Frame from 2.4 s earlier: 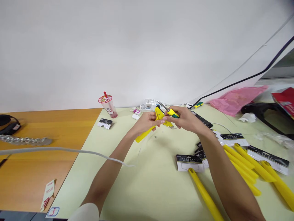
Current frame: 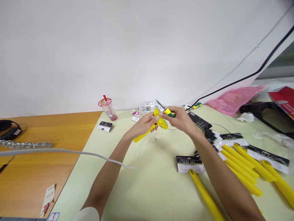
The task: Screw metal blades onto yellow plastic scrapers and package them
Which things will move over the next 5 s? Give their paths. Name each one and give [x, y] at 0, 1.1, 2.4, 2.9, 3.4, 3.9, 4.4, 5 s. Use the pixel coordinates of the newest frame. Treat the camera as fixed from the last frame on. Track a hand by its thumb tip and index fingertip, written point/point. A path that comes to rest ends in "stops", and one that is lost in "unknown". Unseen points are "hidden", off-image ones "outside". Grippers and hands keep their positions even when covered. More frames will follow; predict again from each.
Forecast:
yellow plastic scraper with metal blade: [152, 126] [147, 115] [148, 119] [149, 121] [148, 123] [154, 129] [157, 131] [157, 129]
green and yellow screwdriver: [167, 111] [170, 117] [169, 118] [169, 119] [169, 117] [165, 111] [168, 109] [173, 107]
left hand: [163, 117]/[160, 121] [151, 105]/[149, 103] [154, 111]/[152, 109] [155, 113]/[154, 110] [155, 114]/[153, 113] [165, 120]/[162, 118] [168, 122]/[164, 120] [168, 119]/[166, 119]
right hand: [158, 114]/[166, 118] [170, 121]/[169, 121] [169, 123]/[168, 121] [169, 124]/[167, 124] [167, 119]/[168, 120] [158, 113]/[161, 115] [159, 115]/[162, 115] [160, 114]/[170, 113]

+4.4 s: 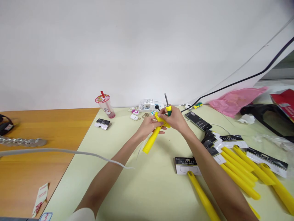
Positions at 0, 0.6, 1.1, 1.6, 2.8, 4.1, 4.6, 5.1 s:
yellow plastic scraper with metal blade: [156, 131] [157, 129] [156, 129] [156, 126] [144, 117] [153, 126] [154, 127] [153, 129]
green and yellow screwdriver: [169, 109] [174, 107] [175, 106] [177, 105] [176, 111] [174, 109] [174, 108] [172, 110]
left hand: [168, 122]/[164, 120] [168, 119]/[167, 119] [167, 119]/[165, 119] [163, 114]/[163, 117] [147, 104]/[147, 105] [159, 112]/[159, 114] [161, 113]/[161, 114] [164, 117]/[163, 118]
right hand: [159, 114]/[162, 114] [160, 114]/[171, 112] [159, 111]/[171, 111] [162, 107]/[173, 111] [164, 117]/[174, 118] [160, 115]/[163, 116] [160, 118]/[170, 114] [162, 122]/[169, 117]

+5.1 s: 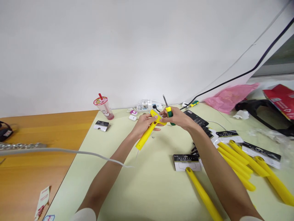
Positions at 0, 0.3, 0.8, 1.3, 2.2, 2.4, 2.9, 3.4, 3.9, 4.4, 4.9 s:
yellow plastic scraper with metal blade: [151, 128] [150, 128] [159, 116] [156, 116] [155, 122] [156, 123] [156, 123] [155, 124] [158, 122] [165, 134] [167, 134]
green and yellow screwdriver: [169, 109] [168, 109] [175, 105] [178, 102] [177, 103] [177, 103] [177, 103] [175, 105] [185, 123] [198, 153] [197, 156]
left hand: [160, 116]/[160, 117] [160, 116]/[158, 114] [151, 122]/[167, 112] [158, 119]/[162, 112] [161, 117]/[156, 112] [161, 116]/[157, 111] [161, 116]/[156, 107] [161, 115]/[155, 109] [156, 124]/[165, 114] [157, 138]/[171, 131] [155, 136]/[178, 133]
right hand: [159, 121]/[166, 115] [156, 119]/[167, 115] [161, 113]/[172, 110] [165, 104]/[172, 108] [161, 108]/[175, 109] [161, 107]/[174, 109] [161, 107]/[174, 108] [161, 110]/[171, 110] [169, 120]/[178, 126] [170, 134]/[184, 148] [175, 135]/[184, 151]

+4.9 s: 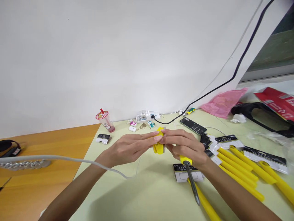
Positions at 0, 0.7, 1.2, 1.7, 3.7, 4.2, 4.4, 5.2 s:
yellow plastic scraper with metal blade: [157, 142] [158, 141] [156, 140] [160, 143] [156, 148] [156, 149] [156, 150] [145, 150]
green and yellow screwdriver: [186, 161] [188, 161] [185, 161] [191, 163] [206, 173] [204, 174] [203, 174] [169, 128]
left hand: [148, 144]/[161, 139] [146, 145]/[166, 141] [146, 143]/[162, 135] [141, 152]/[162, 155] [125, 160]/[173, 175] [130, 156]/[162, 167] [130, 158]/[161, 166] [148, 158]/[144, 140]
right hand: [166, 142]/[174, 157] [166, 143]/[175, 157] [166, 142]/[174, 156] [169, 144]/[176, 159] [179, 153]/[188, 168] [176, 153]/[185, 169] [177, 154]/[182, 169] [153, 136]/[167, 135]

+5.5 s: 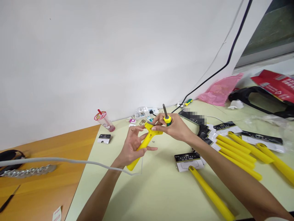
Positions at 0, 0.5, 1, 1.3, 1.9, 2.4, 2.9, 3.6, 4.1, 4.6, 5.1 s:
yellow plastic scraper with metal blade: [145, 143] [147, 140] [145, 138] [147, 133] [142, 131] [139, 130] [138, 130] [138, 129] [137, 130] [139, 132] [140, 140]
green and yellow screwdriver: [167, 119] [165, 113] [159, 111] [164, 107] [166, 107] [165, 108] [164, 108] [161, 109] [161, 111] [160, 111] [154, 121]
left hand: [149, 150]/[142, 133] [151, 143]/[140, 126] [148, 139]/[141, 124] [151, 135]/[143, 122] [145, 131]/[138, 119] [142, 131]/[136, 120] [141, 131]/[134, 121] [141, 130]/[137, 123] [141, 129]/[138, 123] [139, 121]/[134, 118] [139, 129]/[137, 129]
right hand: [152, 129]/[165, 126] [151, 122]/[165, 120] [146, 120]/[160, 118] [149, 115]/[164, 114] [153, 118]/[163, 115] [151, 118]/[164, 115] [148, 116]/[162, 114] [148, 118]/[159, 117] [148, 118]/[159, 116] [146, 119]/[159, 117] [143, 129]/[153, 126]

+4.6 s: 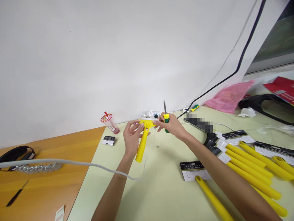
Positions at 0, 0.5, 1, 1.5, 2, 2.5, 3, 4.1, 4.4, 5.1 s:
yellow plastic scraper with metal blade: [145, 136] [144, 144] [141, 150] [140, 155] [139, 155] [140, 156] [141, 156] [141, 158] stops
green and yellow screwdriver: [166, 116] [159, 126] [155, 129] [154, 133] [154, 133] [154, 133] [154, 134] [154, 134] stops
left hand: [144, 124]/[139, 122] [144, 132]/[141, 132] [138, 140]/[135, 138] [137, 141]/[139, 142] [136, 141]/[138, 144] [136, 141]/[138, 143] [139, 144]/[136, 146] [142, 145]/[139, 146] [144, 147]/[141, 146] [144, 147]/[143, 147]
right hand: [152, 123]/[165, 122] [148, 133]/[159, 130] [144, 138]/[155, 134] [143, 141]/[155, 137] [143, 141]/[155, 138] [142, 142]/[154, 138] [143, 142]/[154, 139] [144, 146]/[154, 139] [144, 146]/[154, 140] [146, 145]/[155, 142]

